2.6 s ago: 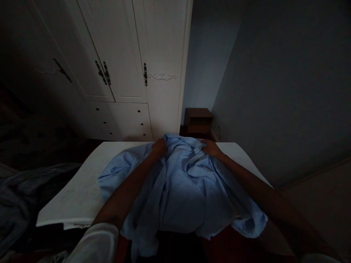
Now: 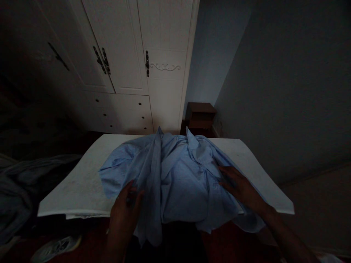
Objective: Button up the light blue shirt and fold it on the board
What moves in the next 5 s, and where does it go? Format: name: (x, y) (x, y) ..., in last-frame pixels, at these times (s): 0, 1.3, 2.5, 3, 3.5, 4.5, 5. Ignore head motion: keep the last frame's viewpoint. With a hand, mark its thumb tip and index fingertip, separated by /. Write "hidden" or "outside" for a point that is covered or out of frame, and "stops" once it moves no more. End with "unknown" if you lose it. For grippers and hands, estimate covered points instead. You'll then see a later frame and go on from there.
light blue shirt: (178, 178) (167, 182) (172, 182) (174, 176) (176, 176) (174, 180) (174, 179)
left hand: (141, 191)/(133, 182) (151, 208)/(148, 202) (107, 183)/(106, 178) (108, 157)/(105, 157) (98, 136)/(96, 135) (163, 203)/(163, 181) (167, 198)/(162, 178)
right hand: (220, 182)/(215, 169) (175, 206)/(178, 202) (205, 197)/(203, 193) (231, 162)/(230, 161) (234, 143)/(234, 139) (195, 177)/(186, 176) (193, 180)/(188, 172)

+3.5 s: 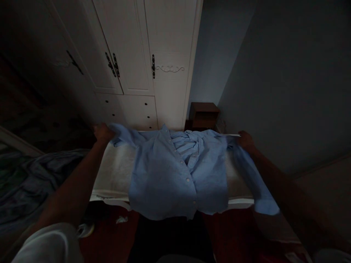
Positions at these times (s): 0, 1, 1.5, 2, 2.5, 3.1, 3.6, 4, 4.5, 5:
light blue shirt: (182, 167) (181, 168) (181, 167) (181, 168) (177, 170) (174, 172) (176, 170) (176, 169) (178, 170) (179, 173)
left hand: (114, 130)/(112, 129) (171, 186)/(171, 168) (175, 183)/(169, 167) (173, 179)/(168, 168) (173, 196)/(168, 181) (169, 197)/(168, 183) (175, 213)/(175, 209) (183, 202)/(180, 201) (179, 211)/(181, 215) (178, 209)/(180, 207)
right hand: (236, 137)/(236, 133) (199, 166)/(192, 165) (198, 167)/(193, 160) (191, 198)/(200, 209) (184, 207)/(188, 213) (193, 204)/(199, 211) (189, 218)/(192, 215) (195, 212)/(197, 208) (193, 208)/(194, 206) (190, 206)/(190, 201)

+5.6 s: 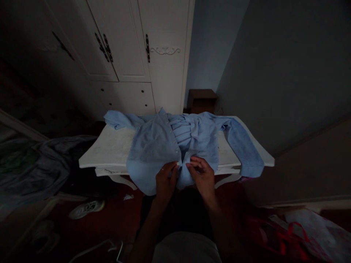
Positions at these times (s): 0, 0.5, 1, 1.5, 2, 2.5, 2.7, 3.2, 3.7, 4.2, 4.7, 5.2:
left hand: (177, 167)/(179, 164) (182, 164)/(185, 160) (182, 165)/(185, 161) (183, 166)/(186, 161) (182, 164)/(185, 159) (181, 163)/(185, 160) (182, 162)/(186, 160) (182, 163)/(184, 159) (181, 162)/(184, 165) (178, 160)/(181, 166) (184, 164)/(185, 163) (180, 163)/(184, 164)
right hand: (188, 164)/(190, 159) (188, 161)/(191, 152) (188, 163)/(191, 155) (187, 161)/(189, 155) (188, 162)/(189, 156) (188, 163)/(189, 157) (187, 162)/(188, 156) (183, 161)/(180, 150) (182, 164)/(178, 154) (182, 164)/(176, 158) (183, 162)/(178, 154) (183, 161)/(178, 154)

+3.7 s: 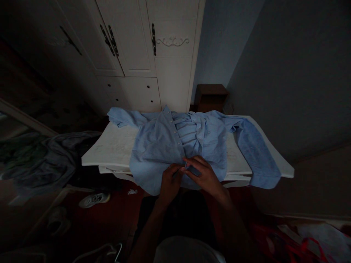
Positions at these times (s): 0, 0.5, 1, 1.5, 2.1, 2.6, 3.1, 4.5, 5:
left hand: (184, 168)/(187, 171) (180, 166)/(183, 171) (186, 171)/(188, 169) (182, 169)/(187, 170) (179, 173)/(185, 167) (178, 175)/(185, 171) (181, 174)/(185, 170) (185, 179)/(186, 179) (179, 178)/(182, 181)
right hand: (184, 171)/(180, 159) (184, 170)/(178, 163) (186, 168)/(180, 159) (186, 167)/(181, 159) (189, 172)/(184, 164) (192, 172)/(185, 167) (192, 169)/(182, 160) (186, 179)/(186, 181) (187, 181)/(186, 181)

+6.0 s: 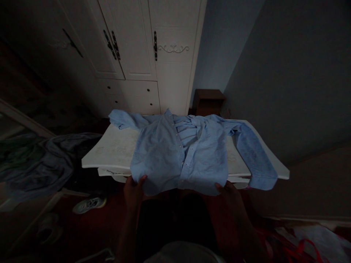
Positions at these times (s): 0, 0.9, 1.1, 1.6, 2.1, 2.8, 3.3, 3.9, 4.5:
left hand: (145, 175)/(140, 178) (128, 175)/(128, 174) (135, 176)/(132, 173) (178, 168)/(181, 167) (179, 167)/(181, 167) (180, 166)/(184, 165) (183, 167)/(184, 163) (179, 167)/(183, 163) (177, 167)/(182, 164)
right hand: (218, 184)/(217, 183) (227, 183)/(228, 182) (233, 178)/(232, 176) (189, 166)/(178, 165) (187, 166)/(184, 168) (186, 165)/(183, 166) (185, 165)/(183, 165) (187, 162)/(183, 159) (182, 166)/(181, 166)

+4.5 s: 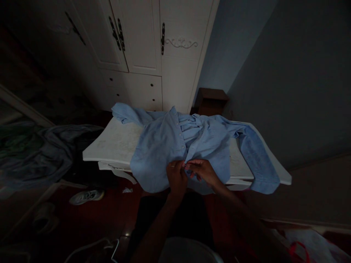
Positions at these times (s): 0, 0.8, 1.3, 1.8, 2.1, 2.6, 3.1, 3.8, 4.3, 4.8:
left hand: (181, 166)/(186, 162) (183, 164)/(182, 162) (183, 164)/(180, 163) (182, 166)/(182, 166) (171, 165)/(168, 157) (155, 166)/(150, 154) (127, 172)/(122, 171) (129, 175)/(123, 179) (131, 184)/(132, 188) (136, 176)/(129, 167)
right hand: (187, 165)/(185, 165) (187, 165)/(186, 167) (188, 166)/(187, 168) (187, 167)/(186, 168) (199, 163)/(200, 155) (213, 171)/(218, 155) (232, 184)/(229, 184) (233, 193)/(232, 194) (224, 202)/(221, 201) (228, 201)/(231, 204)

